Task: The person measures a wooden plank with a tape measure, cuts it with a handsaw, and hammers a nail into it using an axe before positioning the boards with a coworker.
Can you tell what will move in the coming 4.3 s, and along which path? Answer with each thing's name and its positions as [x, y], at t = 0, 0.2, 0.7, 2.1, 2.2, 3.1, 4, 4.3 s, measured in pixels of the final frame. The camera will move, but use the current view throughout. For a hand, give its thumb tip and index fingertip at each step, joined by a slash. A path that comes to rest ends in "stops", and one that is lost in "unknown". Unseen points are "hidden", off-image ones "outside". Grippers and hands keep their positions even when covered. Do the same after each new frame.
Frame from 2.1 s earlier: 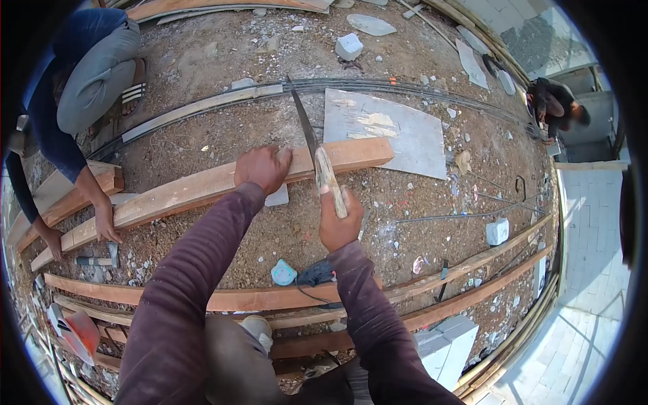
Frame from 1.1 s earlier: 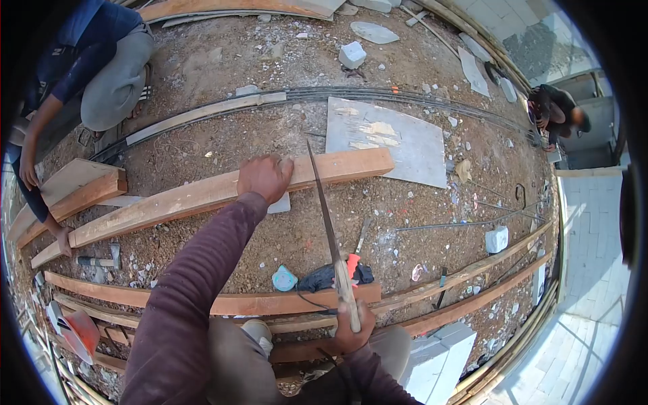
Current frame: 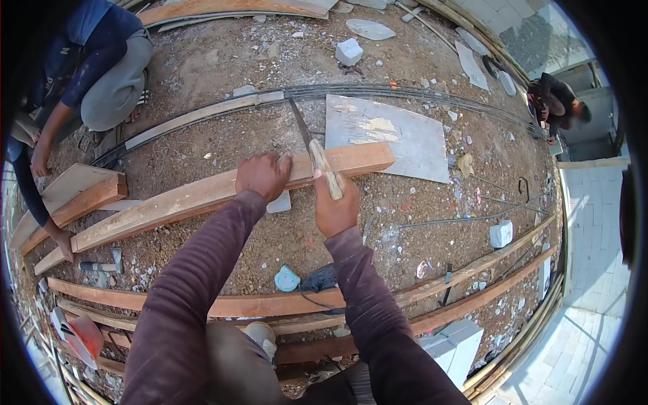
handsaw with pale wooden handle: [314, 145] [342, 269] [342, 274] [325, 195] [314, 150] [316, 157] [326, 209] [315, 166]
right hand: [322, 197]/[329, 209] [346, 307]/[349, 311] [345, 303]/[350, 305] [331, 249]/[335, 255] [321, 204]/[327, 214] [324, 217]/[331, 224] [333, 266]/[337, 262] [325, 227]/[331, 235]

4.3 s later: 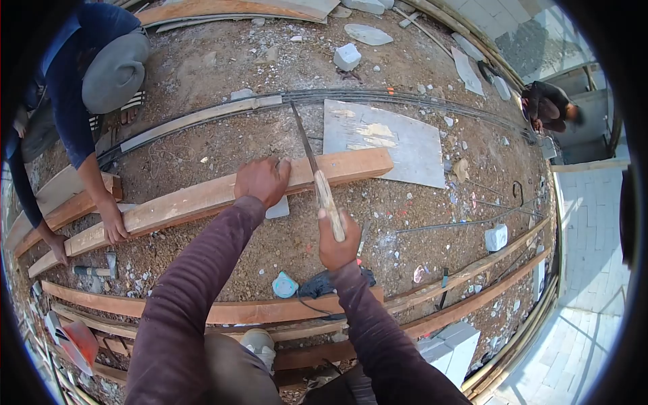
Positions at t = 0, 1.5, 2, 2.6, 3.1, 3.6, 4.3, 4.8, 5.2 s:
handsaw with pale wooden handle: [316, 172] [336, 255] [346, 279] [316, 167] [319, 175] [329, 221] [318, 175] [318, 175] [320, 187]
right hand: [326, 234]/[332, 242] [338, 292]/[342, 291] [346, 307]/[349, 308] [326, 232]/[332, 241] [324, 229]/[328, 239] [333, 266]/[335, 266] [327, 242]/[332, 248] [326, 235]/[332, 244] [327, 241]/[334, 249]

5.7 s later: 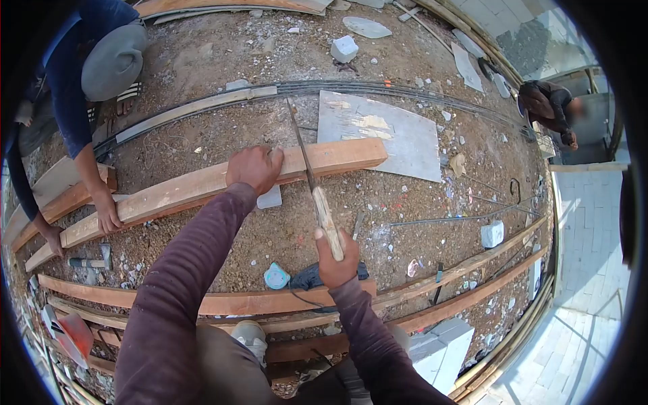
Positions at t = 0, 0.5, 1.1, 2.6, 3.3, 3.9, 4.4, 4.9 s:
handsaw with pale wooden handle: [314, 185] [342, 274] [335, 214] [309, 168] [319, 209] [317, 207] [334, 267] [329, 239]
right hand: [321, 240]/[326, 248] [347, 332]/[355, 335] [344, 271]/[344, 270] [322, 227]/[331, 201] [332, 264]/[340, 237] [323, 255]/[333, 228] [339, 304]/[349, 275] [333, 279]/[342, 256]

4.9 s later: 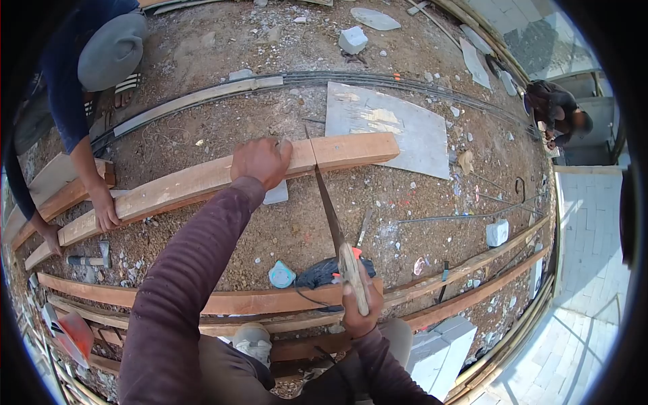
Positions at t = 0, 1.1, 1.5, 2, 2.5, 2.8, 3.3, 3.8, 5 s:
handsaw with pale wooden handle: [340, 239] [337, 244] [338, 242] [344, 273] [330, 207] [345, 272] [333, 220] [320, 165] [320, 168]
right hand: [344, 281]/[353, 257] [339, 284]/[351, 257] [342, 280]/[353, 252] [347, 299]/[358, 272] [339, 270]/[350, 244] [347, 297]/[357, 272] [338, 274]/[348, 248] [328, 228]/[337, 205] [324, 233]/[335, 207]

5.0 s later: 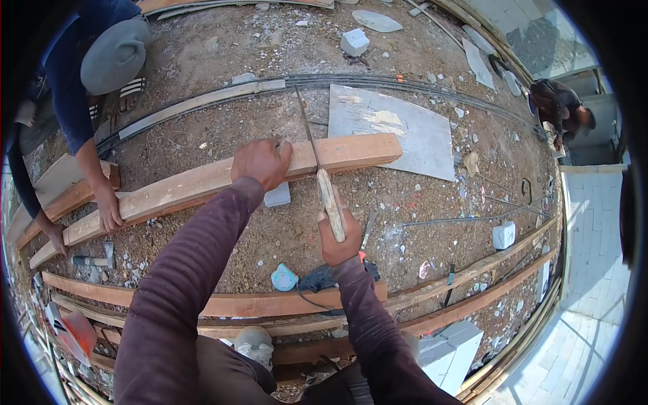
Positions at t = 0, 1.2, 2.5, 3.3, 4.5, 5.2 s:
handsaw with pale wooden handle: [321, 169] [325, 197] [341, 271] [341, 272] [340, 266] [326, 202]
right hand: [325, 235]/[336, 209] [328, 250]/[338, 225] [339, 302]/[352, 278] [338, 298]/[349, 275] [338, 300]/[350, 275] [325, 253]/[335, 231]

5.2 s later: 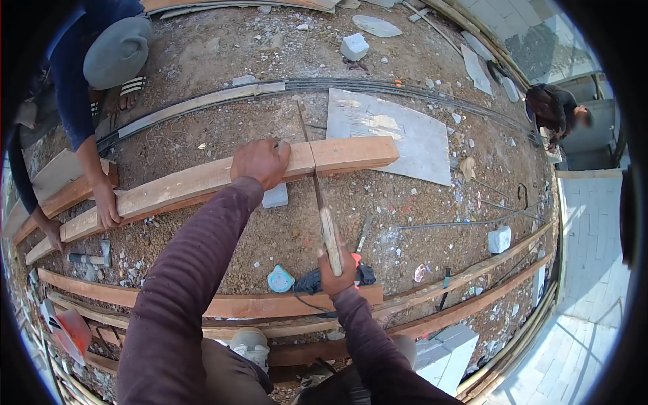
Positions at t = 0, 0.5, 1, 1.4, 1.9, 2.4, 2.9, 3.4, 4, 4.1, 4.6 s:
handsaw with pale wooden handle: [323, 204] [333, 259] [331, 241] [331, 243] [314, 164] [317, 172] [327, 225] [340, 273] [317, 176] [323, 206] [339, 269]
right hand: [322, 255]/[332, 233] [329, 287]/[341, 263] [333, 280]/[343, 255] [334, 281]/[340, 254] [323, 221]/[328, 202] [323, 231]/[331, 206] [331, 272]/[341, 246] [340, 306]/[350, 280] [323, 227]/[331, 204] [327, 260]/[335, 235] [340, 303]/[350, 277]

